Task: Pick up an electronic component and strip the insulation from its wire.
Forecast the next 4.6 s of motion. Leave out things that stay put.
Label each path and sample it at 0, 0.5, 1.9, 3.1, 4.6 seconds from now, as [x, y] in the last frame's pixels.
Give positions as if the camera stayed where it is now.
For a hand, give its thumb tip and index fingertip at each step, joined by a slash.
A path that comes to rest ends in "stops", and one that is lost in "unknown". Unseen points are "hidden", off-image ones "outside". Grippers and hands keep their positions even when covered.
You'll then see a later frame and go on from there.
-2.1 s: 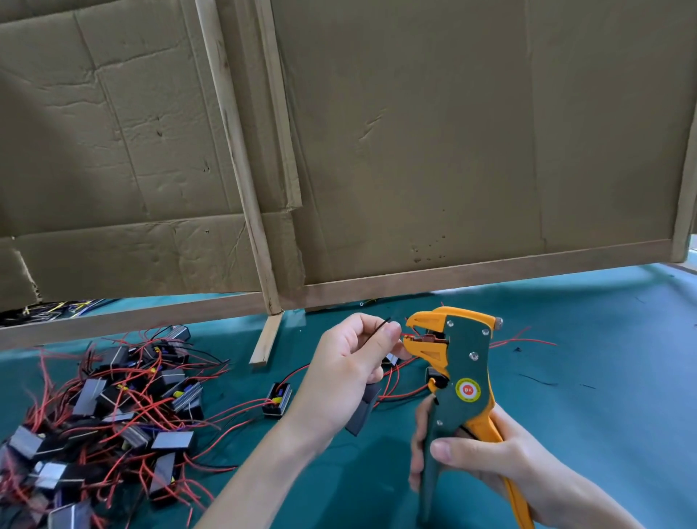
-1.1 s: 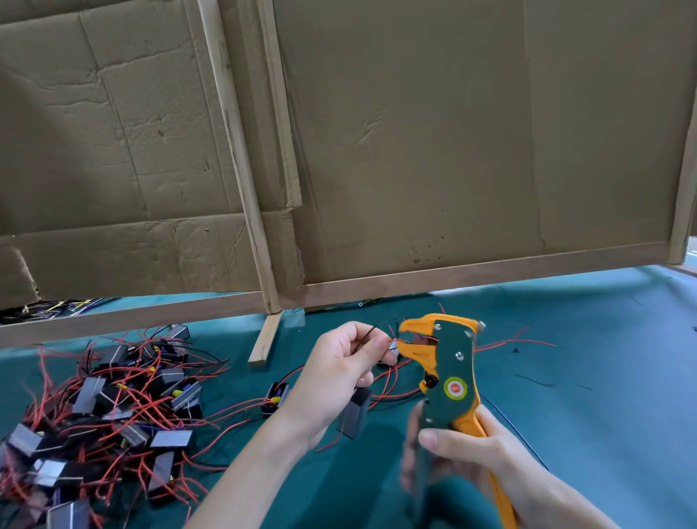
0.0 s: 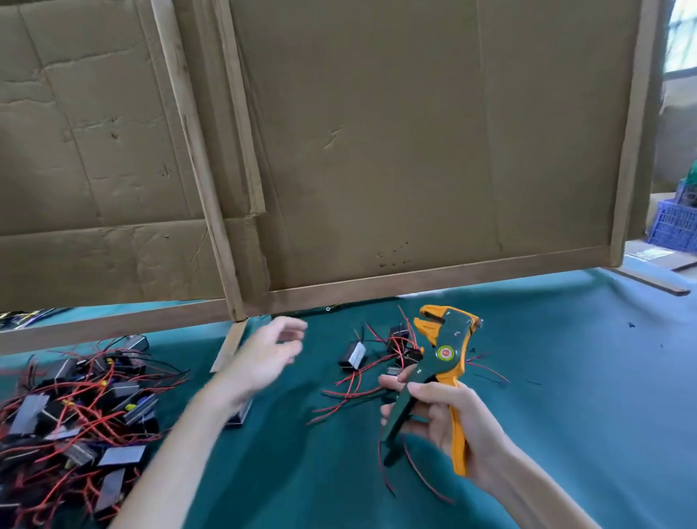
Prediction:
orange and green wire stripper: [441, 360] [435, 364] [405, 394] [397, 409] [402, 409]
black component with red wires: [239, 412] [237, 411] [287, 385] [258, 395] [252, 398]
left hand: [296, 345]/[309, 329] [263, 388]/[260, 388] [335, 336]/[340, 335] [333, 359]/[336, 364] [337, 358]/[334, 366]
right hand: [407, 395]/[394, 383] [398, 407]/[386, 388] [367, 458]/[353, 435] [358, 464]/[351, 452] [362, 496]/[367, 463]

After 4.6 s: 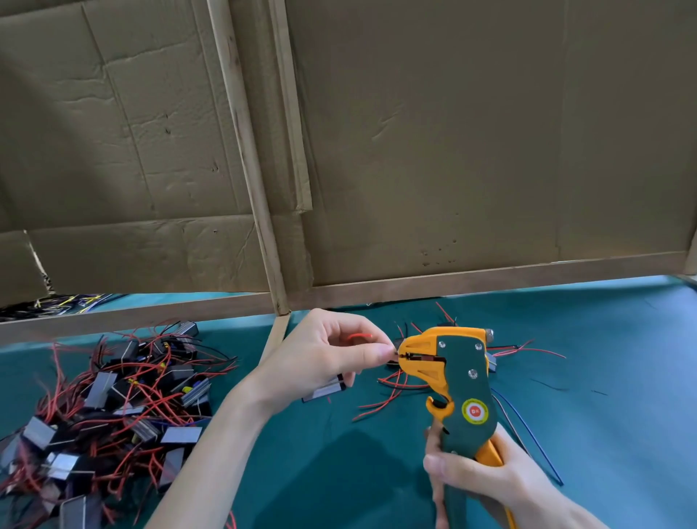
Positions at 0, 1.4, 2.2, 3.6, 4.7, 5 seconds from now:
orange and green wire stripper: [468, 411] [459, 394] [460, 400] [491, 368] [468, 373] [469, 373]
black component with red wires: [325, 389] [359, 386] [348, 394] hidden hidden hidden
black component with red wires: hidden hidden hidden hidden [245, 357] [341, 386]
left hand: [397, 354]/[394, 361] [389, 341]/[405, 331] [398, 350]/[407, 349] [440, 322]/[445, 307] [253, 345]/[244, 308] [346, 399]/[359, 366]
right hand: [432, 500]/[428, 464] [424, 462]/[410, 446] [417, 461]/[408, 445] [470, 402]/[430, 395] [454, 396]/[425, 406] [453, 414]/[428, 411]

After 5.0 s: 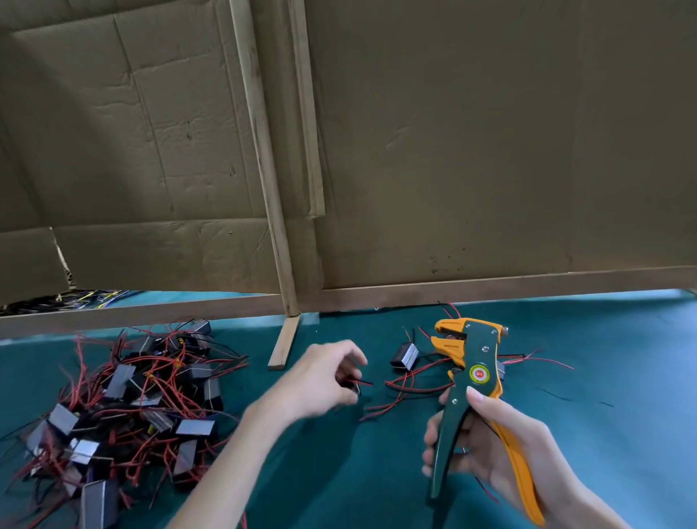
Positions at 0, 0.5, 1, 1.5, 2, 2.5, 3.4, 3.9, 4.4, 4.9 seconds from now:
orange and green wire stripper: [475, 377] [472, 381] [462, 392] [468, 394] [466, 401] [473, 403] [470, 401] [469, 404] stops
black component with red wires: [348, 387] [372, 390] [382, 371] [384, 383] [378, 387] [378, 387] [378, 383] [374, 385] stops
left hand: [353, 399]/[366, 368] [386, 362]/[384, 363] [395, 334]/[393, 343] [399, 339]/[407, 350] [396, 342]/[407, 355] [399, 346]/[406, 355] [409, 341]/[406, 354] [410, 344]/[406, 356] stops
right hand: [458, 416]/[434, 414] [450, 419]/[432, 407] [440, 435]/[420, 421] [443, 431]/[421, 416] [440, 444]/[419, 437] [440, 447]/[436, 445] [439, 452]/[418, 439] [437, 452]/[422, 444] [433, 451]/[419, 445] [432, 456]/[425, 445]

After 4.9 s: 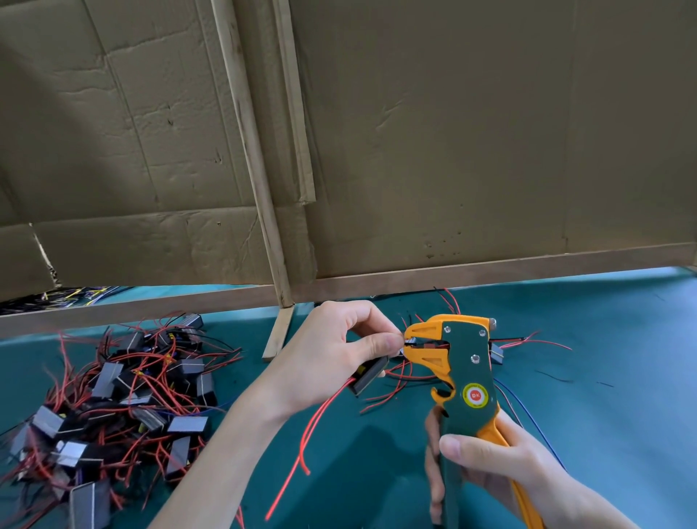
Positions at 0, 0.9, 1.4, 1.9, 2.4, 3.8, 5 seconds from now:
orange and green wire stripper: [469, 396] hidden hidden hidden [488, 360] [504, 354] [468, 392]
black component with red wires: [368, 375] hidden hidden [440, 352] [440, 352] [440, 352] hidden
black component with red wires: hidden hidden hidden hidden hidden [363, 418] [357, 385]

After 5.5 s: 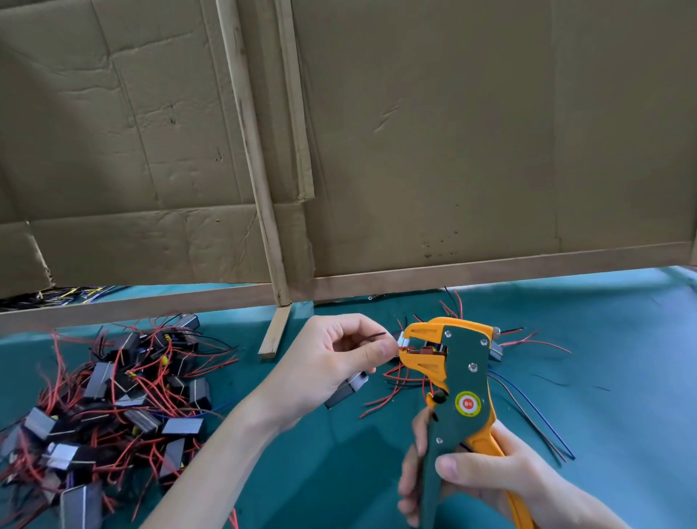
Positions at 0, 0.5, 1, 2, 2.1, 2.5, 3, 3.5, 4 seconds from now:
orange and green wire stripper: [463, 405] [469, 405] [470, 389] [461, 404] [460, 406] [458, 410] [452, 406] [534, 338] [535, 334]
black component with red wires: [347, 389] [344, 389] [348, 383] hidden hidden hidden hidden [410, 359] [437, 371]
left hand: [400, 346]/[397, 358] [398, 347]/[394, 355] [373, 332]/[395, 345] [398, 350]/[401, 365] [397, 351]/[399, 365] [394, 356]/[397, 372] [389, 358]/[393, 370] [417, 296]/[413, 327] [424, 340]/[406, 314]
right hand: [425, 454]/[415, 438] [429, 455]/[428, 452] [430, 446]/[411, 434] [425, 460]/[410, 453] [425, 461]/[410, 454] [417, 460]/[414, 449] [412, 466]/[417, 468] [529, 335]/[491, 363] [539, 323]/[483, 328]

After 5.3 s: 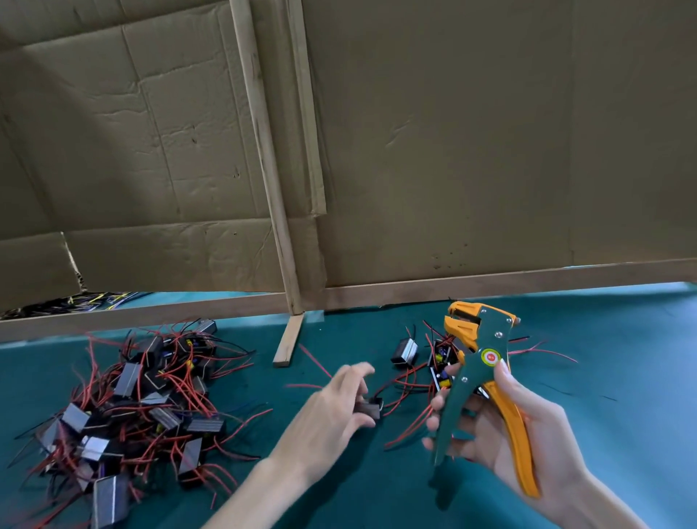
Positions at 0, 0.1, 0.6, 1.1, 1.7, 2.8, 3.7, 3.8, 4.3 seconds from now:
orange and green wire stripper: [485, 362] [485, 362] [481, 364] [478, 368] [474, 370] [452, 400] [458, 406] [456, 399] [499, 372]
black component with red wires: [367, 409] [367, 407] [367, 412] [371, 410] [374, 387] [340, 392] [329, 399] [329, 401] [358, 404]
left hand: [373, 413]/[375, 367] [371, 418]/[367, 388] [363, 423]/[370, 414] [384, 394]/[377, 389] [387, 364]/[371, 359] [381, 356]/[383, 361] [382, 368]/[385, 370] [381, 368]/[385, 372] [387, 408]/[380, 394]
right hand: [486, 359]/[435, 375] [486, 358]/[438, 374] [480, 363]/[431, 378] [477, 364]/[428, 381] [475, 371]/[424, 385] [421, 460]/[408, 423] [408, 460]/[435, 476] [412, 469]/[420, 462] [452, 404]/[438, 395]

